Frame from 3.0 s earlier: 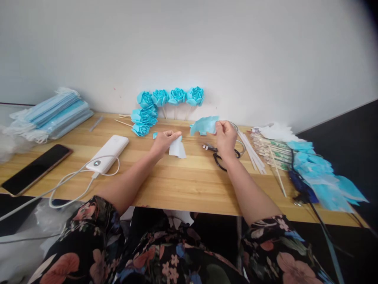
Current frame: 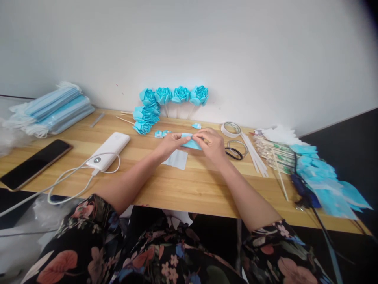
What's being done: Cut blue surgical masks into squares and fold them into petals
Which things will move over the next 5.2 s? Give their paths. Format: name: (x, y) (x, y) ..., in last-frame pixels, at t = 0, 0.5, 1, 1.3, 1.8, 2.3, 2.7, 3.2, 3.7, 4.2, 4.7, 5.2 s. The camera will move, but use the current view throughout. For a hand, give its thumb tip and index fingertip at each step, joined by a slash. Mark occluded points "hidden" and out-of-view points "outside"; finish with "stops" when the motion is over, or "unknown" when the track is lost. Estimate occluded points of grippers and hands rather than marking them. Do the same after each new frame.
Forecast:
blue mask fabric piece: (190, 142) (191, 138) (192, 139) (191, 142) (191, 138) (191, 139) (190, 140) (188, 135) (189, 136) (189, 136) (188, 133) (189, 137)
left hand: (192, 137)/(194, 140) (190, 134)/(192, 136) (192, 136)/(193, 138) (192, 136)/(191, 136) (189, 134)/(188, 135) (190, 136)/(190, 135) (187, 134)/(187, 136) (187, 129)/(182, 134) (188, 130)/(182, 135) (191, 134)/(189, 132) (187, 134)/(185, 136) (187, 138)/(184, 143)
right hand: (194, 136)/(192, 139) (197, 133)/(195, 133) (198, 133)/(198, 137) (195, 135)/(195, 139) (191, 140)/(191, 134) (195, 137)/(196, 139) (195, 140)/(195, 138) (196, 138)/(195, 127) (191, 140)/(190, 128) (192, 137)/(190, 127) (196, 137)/(196, 126) (194, 139)/(193, 138)

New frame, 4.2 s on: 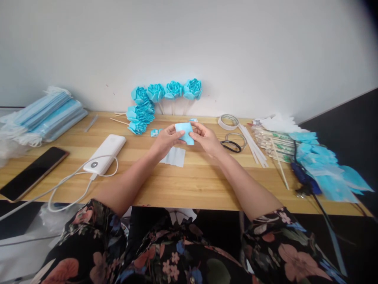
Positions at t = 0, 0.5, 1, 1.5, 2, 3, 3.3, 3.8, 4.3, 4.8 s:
blue mask fabric piece: (185, 133) (184, 130) (185, 134) (184, 132) (187, 133) (186, 134) (185, 132) (183, 131) (179, 128) (177, 126)
black-handled scissors: (230, 146) (230, 146) (230, 146) (230, 146) (230, 146) (230, 146) (230, 146) (230, 146) (220, 151) (223, 149)
left hand: (186, 131)/(185, 128) (183, 131)/(181, 133) (183, 135)/(181, 140) (187, 132)/(186, 134) (186, 130)/(185, 134) (184, 127)/(184, 134) (182, 126)/(182, 133) (187, 135)/(185, 131) (181, 129)/(178, 127) (179, 127)/(176, 126)
right hand: (188, 133)/(186, 123) (192, 133)/(191, 122) (190, 136)/(189, 135) (187, 134)/(187, 131) (189, 132)/(193, 137) (192, 127)/(195, 137) (184, 138)/(189, 138) (185, 137)/(191, 139) (223, 152)/(222, 147) (218, 146)/(210, 142)

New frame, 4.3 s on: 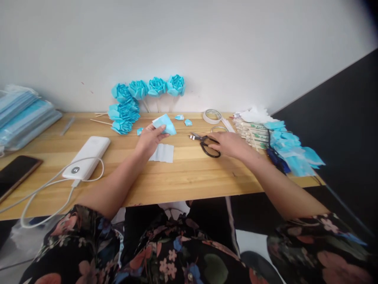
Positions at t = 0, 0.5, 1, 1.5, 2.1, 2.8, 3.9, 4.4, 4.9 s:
blue mask fabric piece: (165, 124) (163, 122) (157, 121) (160, 121) (162, 123) (162, 123) (159, 123) (159, 123) (164, 126)
black-handled scissors: (206, 144) (207, 140) (186, 144) (181, 140) (183, 139) stops
left hand: (167, 125)/(164, 124) (165, 123)/(163, 123) (159, 122)/(157, 122) (162, 124)/(162, 122) (165, 123)/(163, 121) (165, 123)/(164, 122) (165, 122)/(163, 124) (165, 120)/(161, 123) (170, 125)/(168, 126)
right hand: (209, 144)/(208, 139) (203, 138)/(196, 136) (185, 133)/(177, 147) (179, 130)/(173, 143) (181, 133)/(174, 142) (180, 133)/(175, 143) (187, 135)/(173, 142) (185, 134)/(174, 139) (184, 134)/(173, 138)

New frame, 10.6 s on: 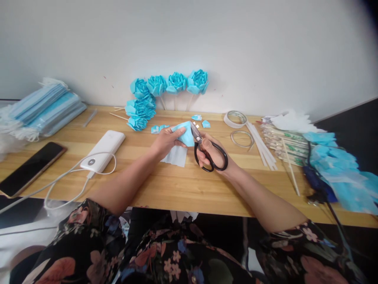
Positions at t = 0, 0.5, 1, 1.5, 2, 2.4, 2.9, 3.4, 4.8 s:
blue mask fabric piece: (185, 133) (185, 133) (185, 134) (182, 131) (181, 131) (185, 134) (190, 134) (193, 141) (211, 128)
black-handled scissors: (205, 149) (204, 149) (204, 148) (222, 137) (226, 150) (243, 154) stops
left hand: (189, 129)/(191, 131) (190, 129)/(189, 134) (190, 129)/(190, 134) (186, 126)/(184, 131) (186, 126)/(184, 130) (190, 130)/(189, 133) (189, 130)/(187, 134) (194, 135)/(183, 143) (173, 118)/(169, 120)
right hand: (203, 138)/(191, 136) (207, 137)/(189, 138) (205, 137)/(191, 137) (227, 126)/(208, 123) (229, 152)/(225, 143) (202, 143)/(202, 138) (195, 135)/(199, 141) (192, 138)/(194, 137) (210, 124)/(209, 129)

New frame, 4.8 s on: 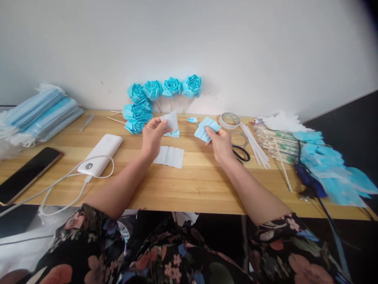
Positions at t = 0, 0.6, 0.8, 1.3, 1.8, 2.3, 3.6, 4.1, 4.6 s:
blue mask fabric piece: (207, 129) (211, 127) (205, 131) (198, 136) (190, 138) (189, 137) (196, 131) (194, 142) (193, 147)
small blue mask square: (169, 121) (194, 147) (192, 148) (192, 148) (192, 148) (192, 148) (192, 148) hidden hidden
left hand: (170, 120)/(166, 123) (184, 145)/(193, 143) (175, 141)/(185, 142) (175, 138)/(182, 141) (187, 138)/(182, 143) (186, 137)/(181, 141) (190, 146)/(187, 146) (178, 135)/(180, 132) (176, 148)/(175, 146)
right hand: (205, 126)/(205, 131) (210, 123)/(210, 128) (204, 128)/(203, 134) (196, 136)/(197, 123) (194, 136)/(193, 124) (201, 128)/(193, 126) (200, 129)/(201, 135) (198, 137)/(196, 139) (195, 145)/(192, 140)

